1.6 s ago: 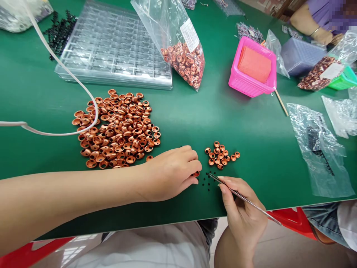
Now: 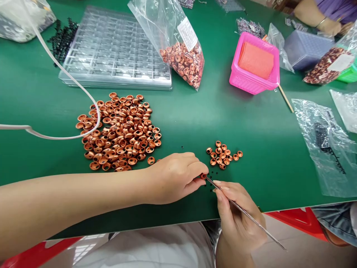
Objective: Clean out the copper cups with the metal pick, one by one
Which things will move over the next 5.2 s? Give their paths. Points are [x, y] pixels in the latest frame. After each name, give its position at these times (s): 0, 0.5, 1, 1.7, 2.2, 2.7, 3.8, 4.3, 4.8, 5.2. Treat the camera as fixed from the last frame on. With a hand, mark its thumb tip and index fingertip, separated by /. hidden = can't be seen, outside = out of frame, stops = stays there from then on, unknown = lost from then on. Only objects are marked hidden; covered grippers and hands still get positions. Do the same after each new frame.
metal tweezers (pick): [246, 213] [245, 214] [243, 219] [241, 223] [242, 222] [243, 221] [262, 208] [256, 212] [250, 213] [243, 218]
left hand: [204, 178]/[205, 178] [202, 178]/[206, 179] [203, 178]/[204, 178] [203, 178]/[205, 178] [202, 178]/[206, 179] [203, 177]/[204, 179] [206, 181]/[209, 184] [204, 181]/[209, 182] [204, 181]/[208, 181] [202, 179]/[204, 180]
right hand: [220, 195]/[223, 191] [218, 194]/[223, 191] [216, 197]/[221, 194] [215, 197]/[217, 194] [216, 197]/[219, 195] [216, 198]/[220, 195] [243, 196]/[248, 196] [232, 199]/[239, 199] [224, 198]/[231, 196] [218, 199]/[222, 197]

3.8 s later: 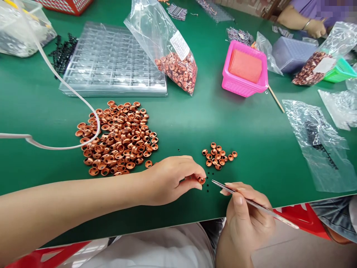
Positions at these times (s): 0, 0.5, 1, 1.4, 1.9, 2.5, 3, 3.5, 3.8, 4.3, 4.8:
metal tweezers (pick): [254, 204] [249, 208] [243, 210] [238, 215] [247, 208] [251, 209] [250, 209] stops
small copper cup: [201, 180] [201, 180] [201, 180] [198, 180] [188, 179] hidden hidden hidden hidden hidden hidden
small copper cup: [205, 152] [205, 152] [205, 152] [205, 152] [205, 152] [205, 152] [204, 154] [195, 165] [190, 171] stops
left hand: [202, 182]/[204, 184] [199, 181]/[205, 182] [199, 182]/[204, 181] [197, 179]/[200, 181] [187, 178]/[189, 182] [184, 164]/[189, 161] [199, 159]/[201, 162] [187, 173]/[190, 175] [186, 168]/[193, 173] [187, 173]/[193, 174] [187, 174]/[193, 175]
right hand: [237, 194]/[241, 194] [227, 197]/[233, 196] [219, 197]/[225, 194] [214, 199]/[217, 196] [224, 198]/[230, 197] [227, 198]/[234, 197] [227, 198]/[235, 197] [232, 197]/[237, 196] [233, 195]/[237, 196] stops

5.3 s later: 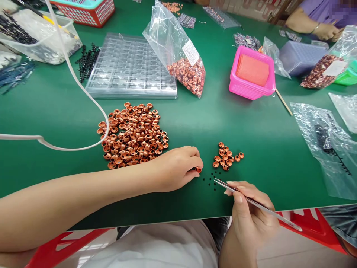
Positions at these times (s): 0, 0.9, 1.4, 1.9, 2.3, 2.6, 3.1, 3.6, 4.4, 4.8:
metal tweezers (pick): [257, 204] [260, 199] [269, 205] [288, 213] [300, 229] [243, 211] [231, 194] [225, 198] [226, 211] [219, 206]
small copper cup: [199, 170] [205, 175] [205, 173] [204, 171] [201, 166] stops
bunch of tiny black pieces: [212, 179] [212, 179] [212, 179] [212, 179] [212, 179] [212, 179] [213, 177] [210, 179] [210, 192] [211, 192]
left hand: [197, 172]/[201, 172] [203, 175]/[206, 179] [202, 174]/[208, 176] [201, 172]/[206, 174] [199, 167]/[205, 167] [189, 179]/[205, 176] outside [218, 224]/[230, 216] [216, 206]/[232, 216] [218, 208]/[232, 216]
right hand: [237, 194]/[242, 193] [238, 191]/[241, 187] [246, 195]/[251, 193] [268, 202]/[268, 202] [282, 214]/[269, 199] [242, 208]/[236, 188] [235, 195]/[222, 173] [233, 197]/[214, 179] [233, 205]/[210, 191] [226, 199]/[205, 185]

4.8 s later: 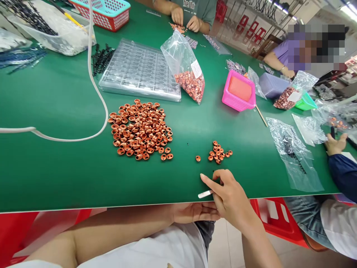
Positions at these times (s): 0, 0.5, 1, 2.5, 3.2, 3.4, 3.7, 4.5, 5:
metal tweezers (pick): [212, 191] [220, 188] [212, 217] [207, 220] [207, 220] [208, 231] [216, 228] [240, 198] [238, 182]
bunch of tiny black pieces: [206, 180] [207, 182] [202, 203] [190, 204] [190, 204] [191, 206] [185, 216] hidden hidden
left hand: [210, 195]/[222, 201] [211, 193]/[224, 202] [209, 195]/[220, 191] [204, 191]/[215, 193] [203, 187]/[215, 193] [205, 190]/[217, 193] [203, 205]/[213, 215] [207, 138]/[205, 157] [224, 148]/[218, 164]
right hand: [218, 186]/[201, 174] [225, 187]/[212, 170] [219, 208]/[201, 197] [214, 208]/[195, 201] [214, 211]/[198, 200] [213, 220]/[199, 208] [220, 219]/[208, 204] [236, 191]/[228, 177] [235, 181]/[227, 169]

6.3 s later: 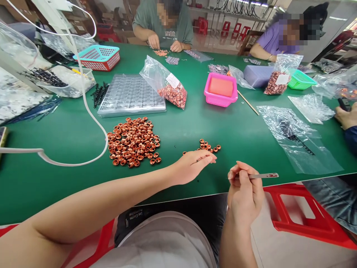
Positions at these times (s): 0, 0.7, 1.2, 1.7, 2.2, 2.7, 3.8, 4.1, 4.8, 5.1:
metal tweezers (pick): [255, 176] [245, 172] [245, 173] [247, 174] [232, 168] [232, 168] [222, 165] stops
small copper cup: [185, 153] [185, 153] [185, 153] [185, 153] [185, 154] [185, 155] [186, 161] [185, 155] stops
left hand: [212, 157]/[218, 161] [196, 167]/[217, 164] [198, 169]/[214, 166] [180, 157]/[184, 153] [185, 158]/[187, 154] [183, 158]/[187, 154] [185, 162]/[191, 161] [184, 158]/[190, 156] stops
right hand: [244, 172]/[239, 164] [234, 169]/[228, 163] [233, 170]/[227, 164] [230, 173]/[226, 169] [217, 168]/[216, 163] [219, 168]/[218, 163] [212, 167]/[211, 162] [211, 165]/[211, 161] [210, 167]/[209, 161] [210, 168]/[208, 162]

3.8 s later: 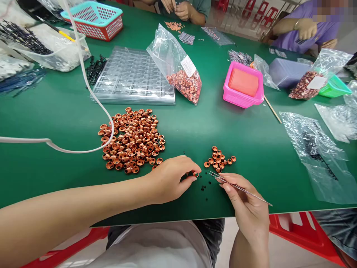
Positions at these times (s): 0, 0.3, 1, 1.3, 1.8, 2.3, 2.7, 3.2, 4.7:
metal tweezers (pick): [240, 188] [241, 188] [240, 189] [239, 191] [238, 202] [237, 203] [236, 203] [235, 204] [231, 204]
small copper cup: [196, 174] [195, 167] [195, 166] [195, 167] [197, 173] stops
left hand: [194, 176]/[201, 175] [193, 171]/[201, 168] [193, 170]/[199, 168] [193, 171]/[199, 168] [195, 177]/[204, 174] [197, 181]/[201, 180] [198, 182]/[204, 180] [196, 183]/[209, 177] [196, 179]/[201, 176]
right hand: [226, 187]/[226, 181] [224, 183]/[225, 178] [223, 185]/[223, 179] [222, 186]/[222, 180] [220, 195]/[222, 189] [217, 196]/[220, 188] [216, 196]/[219, 189] [215, 195]/[218, 189] [213, 196]/[214, 188]

